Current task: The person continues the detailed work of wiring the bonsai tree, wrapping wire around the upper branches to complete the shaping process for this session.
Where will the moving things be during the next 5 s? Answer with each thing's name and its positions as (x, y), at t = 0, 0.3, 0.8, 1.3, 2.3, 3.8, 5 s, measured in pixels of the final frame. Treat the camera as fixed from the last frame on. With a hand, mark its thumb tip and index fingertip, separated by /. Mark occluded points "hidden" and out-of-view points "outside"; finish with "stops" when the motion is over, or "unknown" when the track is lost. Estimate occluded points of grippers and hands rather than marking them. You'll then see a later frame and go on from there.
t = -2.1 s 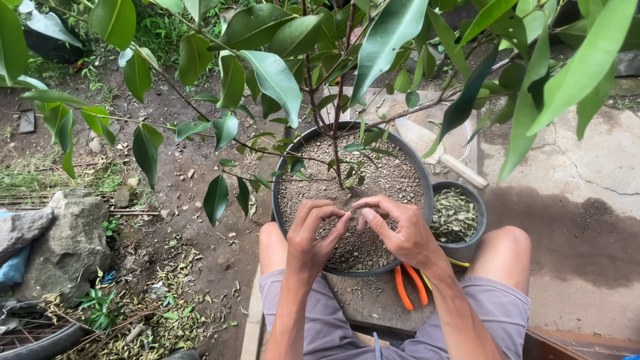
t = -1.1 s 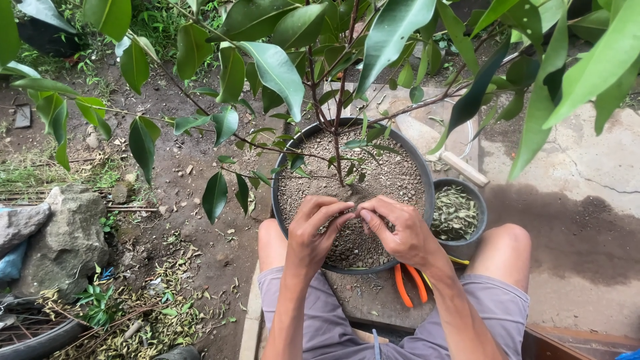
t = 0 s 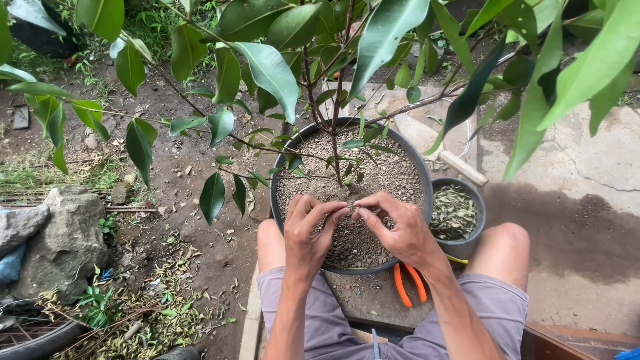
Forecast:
thin piece of wire: (351, 207) (350, 207) (354, 201) (354, 206) (358, 214) (359, 220) (358, 213)
left hand: (342, 209)/(343, 206) (343, 210)/(343, 204) (340, 209)/(336, 197) (340, 215)/(335, 208) (344, 222)/(350, 210) (356, 231)/(353, 212) (349, 216)/(356, 217)
right hand: (359, 210)/(353, 206) (361, 212)/(356, 208) (373, 206)/(366, 201) (372, 213)/(369, 200) (367, 220)/(360, 211) (360, 225)/(352, 217) (360, 209)/(357, 205)

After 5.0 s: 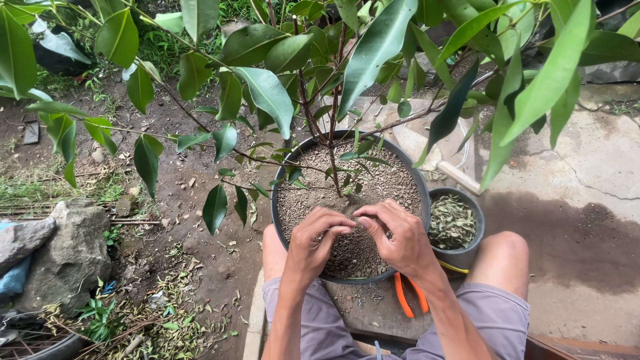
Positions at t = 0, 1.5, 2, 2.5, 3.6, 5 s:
left hand: (348, 225)/(354, 227) (355, 231)/(354, 230) (357, 229)/(358, 227) (357, 228)/(359, 230) (344, 226)/(348, 228) (340, 216)/(337, 215)

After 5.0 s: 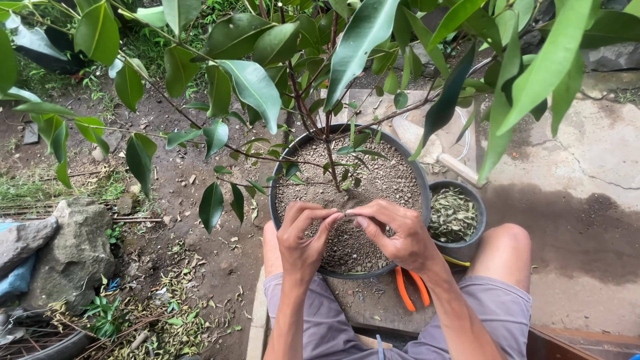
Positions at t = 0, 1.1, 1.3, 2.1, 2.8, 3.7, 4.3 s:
left hand: (337, 214)/(334, 213) (336, 214)/(329, 210) (337, 216)/(330, 213) (340, 220)/(335, 222) (344, 219)/(346, 217) (344, 222)/(342, 217) (350, 224)/(350, 219)
right hand: (357, 217)/(346, 214) (377, 213)/(359, 209) (377, 213)/(359, 210) (373, 214)/(356, 214) (370, 211)/(356, 214) (360, 220)/(355, 206) (356, 222)/(342, 211)

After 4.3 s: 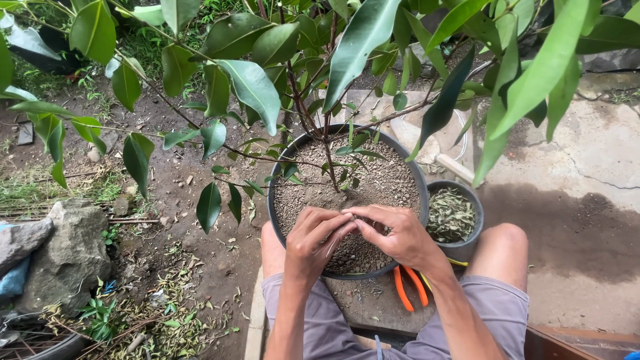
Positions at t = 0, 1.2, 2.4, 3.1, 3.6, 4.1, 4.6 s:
right hand: (356, 221)/(342, 211) (358, 218)/(343, 204) (353, 218)/(350, 216) (356, 229)/(357, 226) (359, 230)/(362, 230) (356, 226)/(356, 214) (355, 230)/(346, 213)

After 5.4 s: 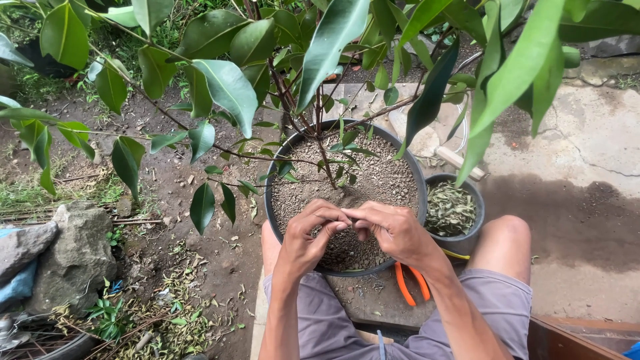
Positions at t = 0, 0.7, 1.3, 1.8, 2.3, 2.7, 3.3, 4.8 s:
left hand: (343, 221)/(346, 224) (346, 222)/(350, 221) (348, 226)/(351, 223) (350, 225)/(352, 222) (341, 216)/(344, 215) (336, 215)/(339, 212) (339, 215)/(341, 215) (337, 221)/(334, 217)
right hand: (359, 220)/(342, 212) (353, 219)/(354, 236) (364, 222)/(362, 236) (362, 224)/(360, 237) (362, 220)/(362, 235) (357, 217)/(348, 222) (356, 220)/(349, 226) (355, 226)/(346, 231)

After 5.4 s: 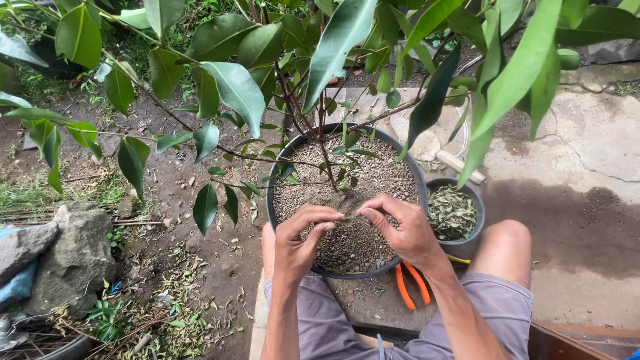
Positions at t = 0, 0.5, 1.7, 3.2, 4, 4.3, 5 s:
left hand: (333, 221)/(339, 220) (342, 226)/(345, 223) (348, 224)/(348, 228) (344, 221)/(345, 220) (347, 222)/(348, 222) stops
right hand: (363, 208)/(356, 214) (365, 211)/(360, 207) (358, 212)/(353, 194) (364, 211)/(359, 202) (360, 212)/(358, 215) (355, 215)/(351, 208) (358, 223)/(358, 221)

